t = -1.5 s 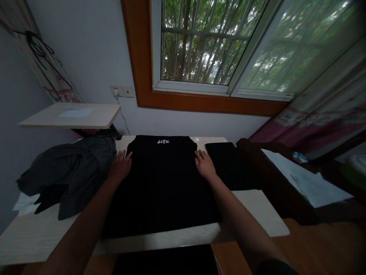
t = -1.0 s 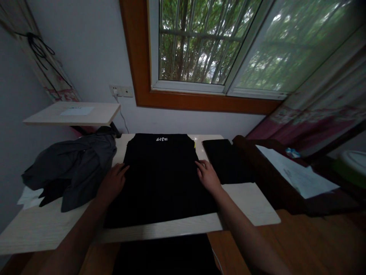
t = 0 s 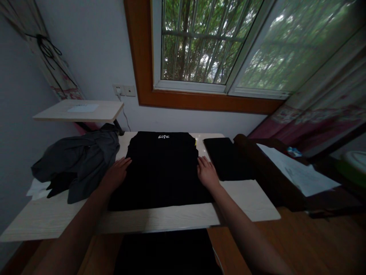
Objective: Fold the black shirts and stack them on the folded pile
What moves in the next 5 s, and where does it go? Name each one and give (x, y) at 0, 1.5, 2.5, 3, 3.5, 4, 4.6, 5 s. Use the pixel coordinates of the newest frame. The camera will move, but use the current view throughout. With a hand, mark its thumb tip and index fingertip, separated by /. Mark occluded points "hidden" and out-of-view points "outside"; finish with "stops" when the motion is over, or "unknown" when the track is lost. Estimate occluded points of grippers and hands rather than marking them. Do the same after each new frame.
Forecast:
left hand: (124, 171)/(132, 161) (119, 213)/(119, 207) (118, 209)/(115, 215) (155, 173)/(157, 163) (144, 172)/(142, 162) (142, 176)/(141, 166) (125, 173)/(128, 165) (127, 175)/(130, 169)
right hand: (199, 166)/(197, 159) (209, 205)/(211, 202) (209, 200)/(212, 205) (164, 171)/(165, 160) (189, 170)/(192, 161) (200, 171)/(199, 163) (203, 171)/(205, 171) (205, 171)/(205, 171)

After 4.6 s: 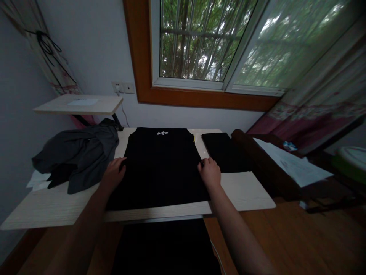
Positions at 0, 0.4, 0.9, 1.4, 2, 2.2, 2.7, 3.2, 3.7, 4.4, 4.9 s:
left hand: (125, 165)/(127, 158) (127, 168)/(130, 162) (129, 167)/(127, 171) (130, 169)/(128, 172) (133, 171)/(137, 162) (133, 171)/(136, 162) (133, 171)/(137, 162) (134, 171)/(136, 162) (131, 171)/(134, 165) (125, 172)/(128, 171) (126, 171)/(126, 174)
right hand: (201, 163)/(203, 163) (203, 163)/(203, 164) (200, 162)/(200, 160) (172, 157)/(176, 149) (185, 156)/(190, 148) (187, 157)/(191, 149) (190, 160)/(194, 152) (195, 162)/(196, 155) (199, 162)/(200, 155) stops

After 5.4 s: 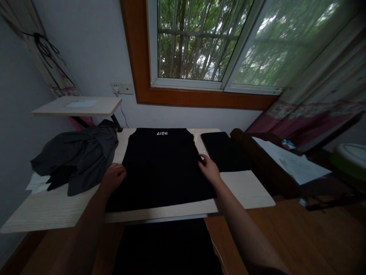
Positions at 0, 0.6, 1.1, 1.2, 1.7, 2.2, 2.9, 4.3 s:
black sleeveless shirt with white logo: (162, 167) (162, 167) (162, 166) (162, 166) (162, 166) (162, 166) (162, 166) (163, 174)
left hand: (125, 172)/(125, 177) (125, 173)/(124, 179) (125, 173)/(124, 179) (125, 172)/(124, 178) (123, 167)/(124, 165) (123, 168)/(124, 163) (124, 172)/(127, 167) (118, 185)/(125, 184)
right hand: (199, 162)/(199, 155) (200, 162)/(199, 156) (200, 162)/(199, 156) (200, 162)/(199, 155) (200, 162)/(199, 155) (200, 162)/(199, 155) (200, 163)/(198, 156) (206, 171)/(203, 163)

